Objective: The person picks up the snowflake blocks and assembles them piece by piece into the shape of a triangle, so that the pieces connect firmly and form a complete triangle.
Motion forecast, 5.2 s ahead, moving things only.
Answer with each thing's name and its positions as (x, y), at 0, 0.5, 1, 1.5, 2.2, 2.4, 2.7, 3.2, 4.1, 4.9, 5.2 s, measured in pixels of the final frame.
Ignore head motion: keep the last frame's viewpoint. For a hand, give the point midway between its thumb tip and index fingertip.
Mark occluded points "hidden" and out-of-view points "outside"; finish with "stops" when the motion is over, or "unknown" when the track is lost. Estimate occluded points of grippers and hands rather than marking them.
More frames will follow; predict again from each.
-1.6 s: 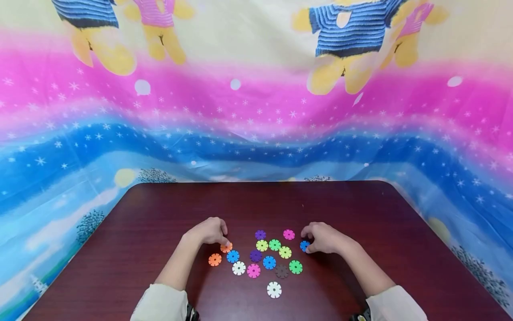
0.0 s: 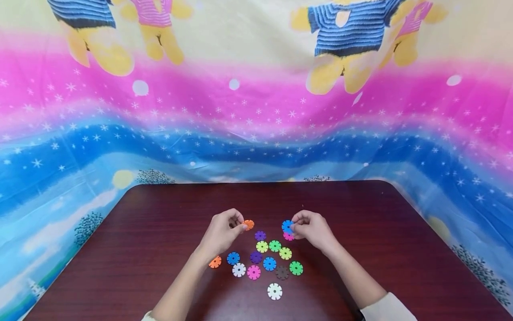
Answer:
orange snowflake block: (248, 225) (258, 224) (259, 225) (260, 228) (260, 233) (260, 230) (259, 229) stops
blue snowflake block: (288, 226) (275, 221) (272, 224) (270, 226) (268, 232) (268, 229) stops
pink snowflake block: (289, 236) (289, 236) (289, 236) (289, 236) (289, 236) (289, 236) (289, 236) (289, 236) (288, 235) (288, 230) (284, 225)
left hand: (247, 228) (257, 228) (259, 230) (259, 233) (260, 237) (259, 235) (259, 234) stops
right hand: (294, 226) (284, 222) (279, 224) (277, 227) (274, 232) (275, 229) (279, 222) (290, 224) (291, 236) (293, 229) (291, 226)

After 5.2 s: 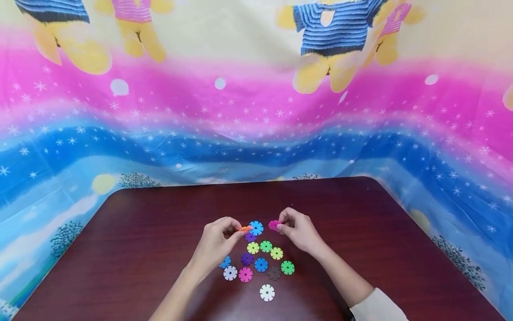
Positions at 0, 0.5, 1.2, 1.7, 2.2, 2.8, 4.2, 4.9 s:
orange snowflake block: (245, 229) (245, 230) (246, 230) (243, 233) (243, 233) (241, 231) (221, 238) (219, 238)
blue snowflake block: (256, 228) (255, 229) (256, 230) (253, 234) (253, 234) (253, 233) (236, 239) (233, 239)
pink snowflake block: (274, 226) (270, 225) (267, 228) (264, 232) (264, 232) (263, 230) (243, 232) (240, 232)
right hand: (281, 226) (277, 225) (273, 229) (270, 234) (269, 234) (267, 232) (290, 263) (294, 267)

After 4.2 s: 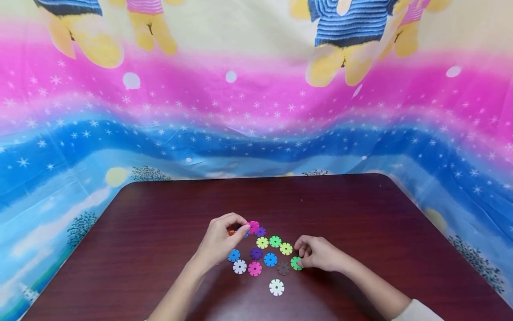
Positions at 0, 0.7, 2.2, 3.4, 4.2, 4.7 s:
orange snowflake block: (232, 233) (229, 233) (242, 239) hidden hidden hidden
blue snowflake block: (246, 235) (244, 234) (256, 242) hidden hidden hidden
pink snowflake block: (253, 227) (250, 227) (264, 235) (267, 235) (267, 233) (262, 232)
green snowflake block: (297, 263) (298, 262) (285, 231) (276, 232) (275, 232) (270, 230)
left hand: (252, 229) (249, 229) (264, 238) (267, 239) (268, 237) (262, 236)
right hand: (299, 259) (304, 263) (292, 232) (282, 235) stops

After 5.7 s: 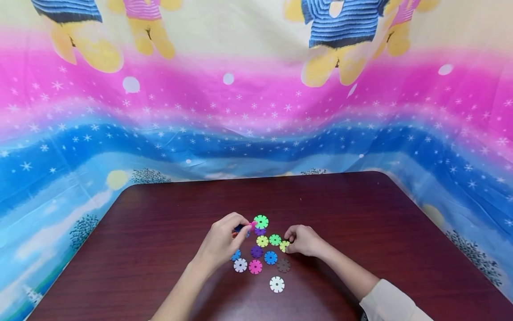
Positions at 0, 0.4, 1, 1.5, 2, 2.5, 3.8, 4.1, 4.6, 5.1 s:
orange snowflake block: hidden hidden hidden hidden hidden (238, 239) (237, 237) (236, 237) (234, 230) (255, 186)
blue snowflake block: (246, 235) (246, 235) (247, 236) (247, 237) (248, 240) hidden hidden hidden (247, 233) (261, 195)
pink snowflake block: (253, 225) (252, 225) (253, 226) (253, 229) (255, 231) (257, 233) (259, 235) (258, 235) (255, 231) (266, 204)
green snowflake block: (261, 222) (260, 222) (261, 223) (261, 225) (263, 229) (265, 232) (268, 235) (267, 236) (266, 231) (271, 213)
yellow snowflake block: (285, 246) (286, 246) (287, 244) (286, 237) (283, 227) (278, 227) (278, 230) (278, 231) (275, 229) (277, 221)
left hand: (253, 231) (252, 231) (253, 231) (253, 233) (255, 235) (257, 237) (260, 238) (259, 239) (251, 224) (244, 212)
right hand: (289, 247) (289, 249) (293, 244) (292, 236) (289, 228) (283, 228) (282, 233) (281, 233) (281, 230) (284, 226)

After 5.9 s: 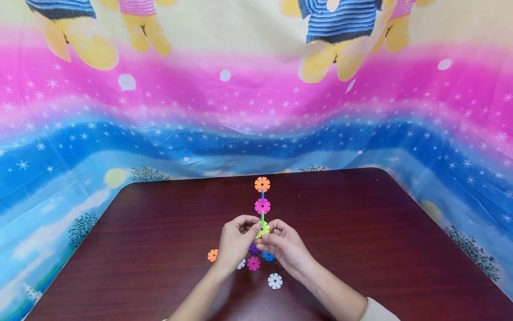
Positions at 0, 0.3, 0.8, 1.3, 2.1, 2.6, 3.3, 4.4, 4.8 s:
orange snowflake block: (262, 185) (253, 185) (242, 183) (240, 183) (243, 187) (247, 189) (249, 192) (229, 190) (223, 191)
blue snowflake block: (263, 195) (254, 194) (243, 192) (242, 191) (244, 195) (248, 197) (251, 200) (231, 197) (225, 198)
pink snowflake block: (263, 206) (255, 204) (244, 202) (243, 201) (245, 204) (249, 206) (252, 208) (232, 205) (226, 206)
green snowflake block: (263, 218) (256, 217) (245, 213) (243, 212) (246, 214) (250, 215) (253, 217) (234, 214) (228, 215)
yellow snowflake block: (264, 228) (258, 227) (248, 224) (245, 222) (247, 223) (251, 225) (255, 227) (236, 223) (230, 224)
green snowflake block: hidden hidden (273, 237) (273, 236) (270, 224) (265, 224) (265, 225) (246, 221) (241, 222)
left hand: (264, 224) (257, 222) (247, 220) (245, 218) (247, 219) (251, 221) (255, 223) (235, 218) (230, 220)
right hand: (267, 234) (269, 231) (277, 235) (277, 238) (276, 226) (270, 226) (268, 231) (266, 223) (262, 225)

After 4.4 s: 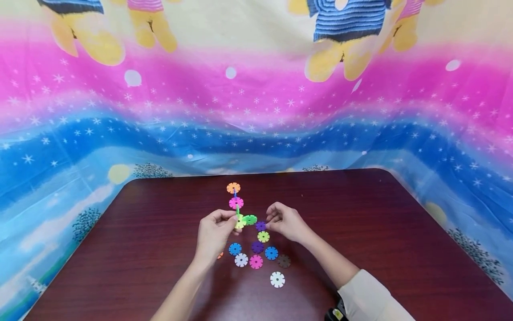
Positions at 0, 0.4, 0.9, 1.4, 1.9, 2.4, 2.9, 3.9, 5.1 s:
orange snowflake block: (233, 188) (228, 189) (226, 189) (227, 189) (231, 191) (234, 189) (234, 188) (235, 187) (225, 204)
purple snowflake block: (261, 226) (261, 226) (261, 226) (266, 220) (269, 215) (267, 217) (264, 220) (262, 220) (258, 223)
left hand: (239, 217) (234, 218) (232, 217) (233, 217) (237, 218) (242, 218) (244, 218) (243, 217) (253, 226)

